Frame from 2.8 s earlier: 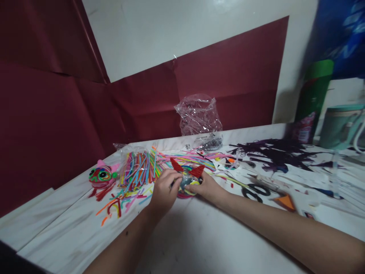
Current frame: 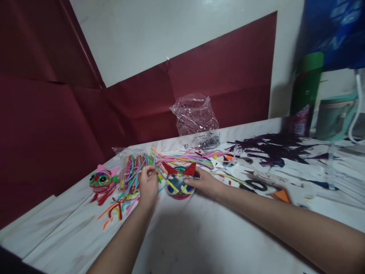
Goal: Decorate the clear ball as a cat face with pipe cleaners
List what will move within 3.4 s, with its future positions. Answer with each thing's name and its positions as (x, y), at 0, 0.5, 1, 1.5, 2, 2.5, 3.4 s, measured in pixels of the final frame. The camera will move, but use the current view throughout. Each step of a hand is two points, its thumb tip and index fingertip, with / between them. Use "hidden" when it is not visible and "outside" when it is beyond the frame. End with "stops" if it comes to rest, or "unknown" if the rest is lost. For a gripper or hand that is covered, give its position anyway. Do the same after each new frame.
clear cat-face ball with red ears: (180, 183) (180, 179) (176, 175) (172, 172) (177, 181) (180, 180) (180, 177)
right hand: (183, 180)/(182, 170) (184, 183)/(184, 170) (190, 167)/(195, 169) (193, 163)/(201, 176) (183, 187)/(185, 175) (186, 178)/(185, 175) (184, 179)/(185, 177)

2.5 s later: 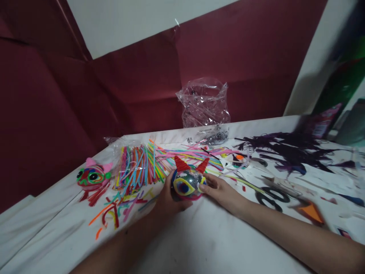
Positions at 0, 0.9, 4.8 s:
white hot glue gun with orange trigger: (308, 196) (308, 196) outside
left hand: (191, 203)/(175, 171) (180, 184)/(178, 171) unknown
right hand: (198, 185)/(194, 178) (196, 186)/(194, 180) (342, 158)/(348, 157)

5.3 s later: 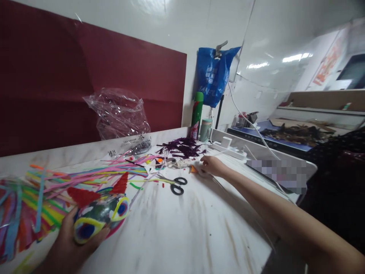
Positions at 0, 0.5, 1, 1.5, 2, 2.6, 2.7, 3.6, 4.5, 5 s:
clear cat-face ball with red ears: (102, 214) (102, 217) (110, 222) (105, 219) (114, 223) (115, 225) (115, 224) (114, 224) (120, 224) (121, 228)
left hand: (103, 218)/(78, 207) (108, 219)/(83, 206) (117, 234)/(90, 207) (112, 232)/(84, 209) (113, 244)/(101, 207) (116, 246)/(99, 210) (116, 246)/(98, 210) (114, 242)/(100, 209) (123, 256)/(102, 209) (112, 264)/(109, 212)
right hand: (201, 167)/(201, 167) (205, 183)/(201, 185) (199, 180)/(195, 182) (141, 203)/(143, 192) (121, 237)/(124, 215) (124, 238)/(122, 214) (123, 238)/(122, 216) (121, 237)/(123, 214) (124, 239)/(128, 211) (127, 237)/(135, 201)

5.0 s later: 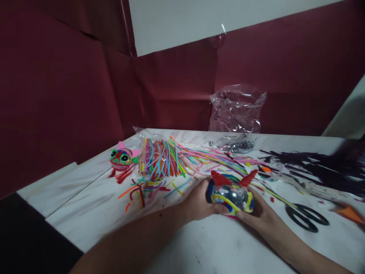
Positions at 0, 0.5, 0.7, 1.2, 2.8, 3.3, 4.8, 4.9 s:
clear cat-face ball with red ears: (230, 197) (229, 193) (231, 193) (230, 192) (235, 206) (230, 200) (234, 196) (233, 195)
left hand: (233, 214)/(222, 180) (183, 164)/(188, 163) (187, 173)/(189, 176) (166, 150)/(168, 153) outside (221, 208)/(208, 191) (226, 189)/(217, 176) (226, 189)/(216, 176)
right hand: (236, 207)/(238, 185) (237, 202)/(236, 183) (239, 203)/(235, 182) (237, 203)/(234, 183) (294, 210)/(270, 205) (265, 208)/(259, 212) (251, 200)/(251, 208) (252, 200)/(252, 207)

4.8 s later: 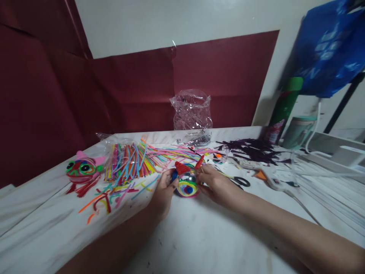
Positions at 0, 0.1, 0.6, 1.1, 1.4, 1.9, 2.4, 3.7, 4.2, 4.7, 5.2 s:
clear cat-face ball with red ears: (186, 183) (186, 182) (186, 181) (185, 182) (184, 181) (183, 186) (181, 185) (179, 177) stops
white hot glue gun with orange trigger: (261, 168) (261, 168) (261, 168) (261, 168) (261, 168) (261, 168) (261, 168) (261, 168) (264, 166) (284, 146) (234, 166)
long green pipe cleaner: hidden hidden hidden hidden hidden hidden hidden (219, 182) (219, 184) (219, 184) (200, 190)
left hand: (180, 178)/(176, 169) (179, 178)/(175, 170) (179, 176)/(177, 169) (179, 177)/(177, 169) (177, 177)/(177, 169) (182, 183)/(176, 173) (187, 195)/(176, 172) (180, 178)/(170, 165) (182, 180)/(170, 166) stops
right hand: (197, 183)/(198, 189) (198, 182)/(198, 187) (197, 181)/(199, 188) (196, 181)/(198, 188) (195, 182)/(198, 190) (193, 189)/(195, 196) (193, 191)/(196, 196) unknown

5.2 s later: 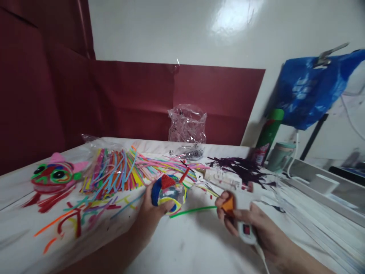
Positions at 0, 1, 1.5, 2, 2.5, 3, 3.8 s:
clear cat-face ball with red ears: (169, 194) (179, 198) stops
white hot glue gun with orange trigger: (234, 190) (213, 217) (203, 230) stops
long green pipe cleaner: (193, 211) (220, 208) stops
left hand: (172, 200)/(158, 181) (183, 215)/(168, 184) (188, 219)/(171, 184) stops

